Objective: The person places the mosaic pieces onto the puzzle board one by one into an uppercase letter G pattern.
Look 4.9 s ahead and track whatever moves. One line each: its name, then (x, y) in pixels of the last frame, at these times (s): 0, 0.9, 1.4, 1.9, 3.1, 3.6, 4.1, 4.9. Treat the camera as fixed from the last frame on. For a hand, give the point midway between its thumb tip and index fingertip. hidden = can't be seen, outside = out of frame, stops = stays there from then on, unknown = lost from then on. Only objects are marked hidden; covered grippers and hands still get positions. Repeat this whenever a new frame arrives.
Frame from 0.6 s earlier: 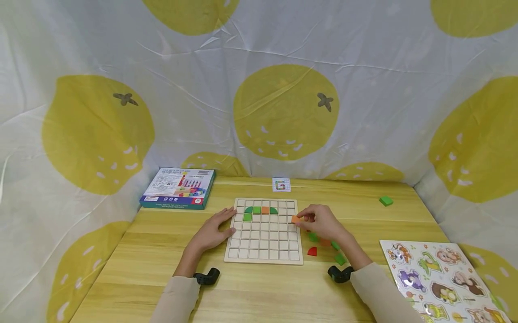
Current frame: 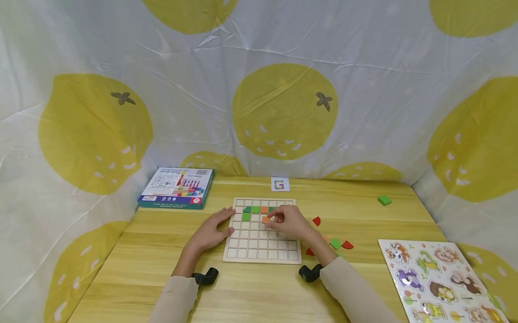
orange square mosaic piece: (265, 220) (245, 224) stops
green square mosaic piece: (312, 236) (312, 236) (312, 236) (312, 236) (312, 236) (312, 236) (312, 233) (287, 223)
right hand: (262, 224) (240, 226) (239, 225) (253, 222) (309, 235) (310, 239) (310, 236) (283, 228)

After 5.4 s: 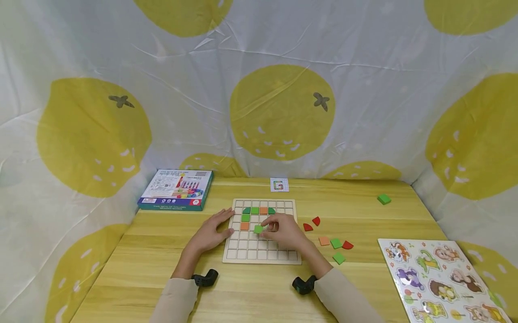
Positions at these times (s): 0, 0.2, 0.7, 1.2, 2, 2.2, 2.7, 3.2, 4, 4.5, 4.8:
green square mosaic piece: (258, 229) (252, 230) (244, 234) stops
red quarter-circle mosaic piece: (311, 251) (311, 251) (311, 251) (311, 251) (311, 251) (311, 251) (311, 251) (311, 251) (313, 246) (311, 242) (312, 239)
right hand: (255, 233) (248, 234) (241, 236) (240, 236) (248, 234) (260, 232) (292, 231) (308, 244) (309, 249) (310, 247) (309, 244)

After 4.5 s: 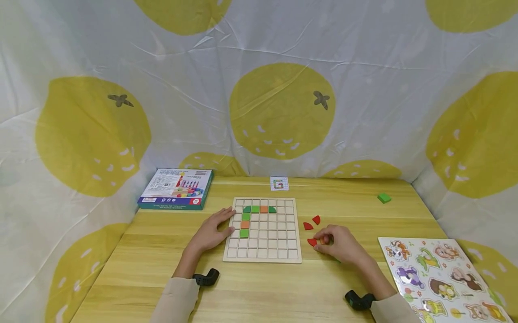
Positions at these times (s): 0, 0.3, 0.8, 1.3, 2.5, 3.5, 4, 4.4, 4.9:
red quarter-circle mosaic piece: (312, 241) (312, 238) (304, 232) (284, 232) (247, 238) stops
right hand: (310, 246) (309, 242) (301, 237) (281, 237) (242, 242) (242, 243) (251, 239) (278, 232) (313, 231)

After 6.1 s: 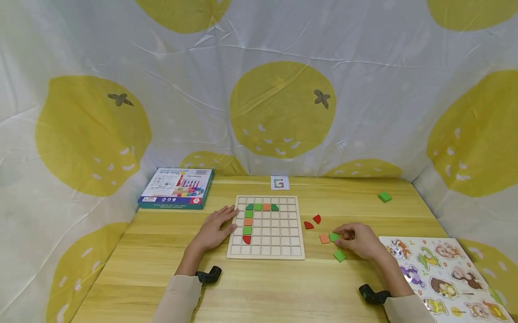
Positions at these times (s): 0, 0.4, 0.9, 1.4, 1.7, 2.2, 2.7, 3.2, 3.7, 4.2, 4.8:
green square mosaic piece: (334, 237) (331, 230) (323, 225) (306, 223) (292, 224) (274, 228) (261, 236) (257, 239) stops
right hand: (329, 239) (328, 233) (319, 229) (301, 227) (288, 228) (269, 231) (256, 239) (251, 242) (251, 242) (250, 242) (261, 237)

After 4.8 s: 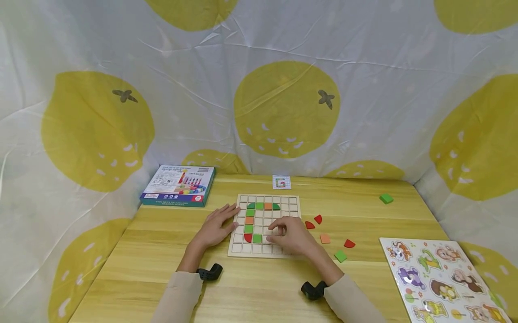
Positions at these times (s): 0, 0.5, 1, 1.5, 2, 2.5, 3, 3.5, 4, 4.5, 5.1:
orange square mosaic piece: (325, 239) (325, 238) (325, 238) (325, 238) (324, 239) (321, 233) (310, 231) (292, 231) (279, 235) (268, 238) (267, 239)
right hand: (263, 236) (293, 235) (312, 235) (320, 241) (320, 241) (317, 235) (307, 235) (289, 234) (274, 239) (264, 241) (263, 241)

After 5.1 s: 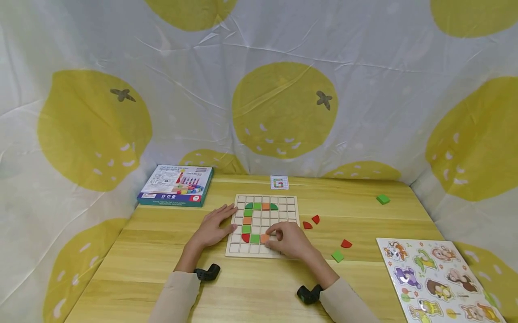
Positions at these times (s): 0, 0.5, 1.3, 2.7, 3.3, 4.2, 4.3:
red quarter-circle mosaic piece: (316, 219) (316, 219) (316, 219) (316, 219) (315, 221) (295, 229) (291, 231)
right hand: (260, 241) (262, 240) (301, 224) (311, 222) (310, 225) (289, 232) (285, 233)

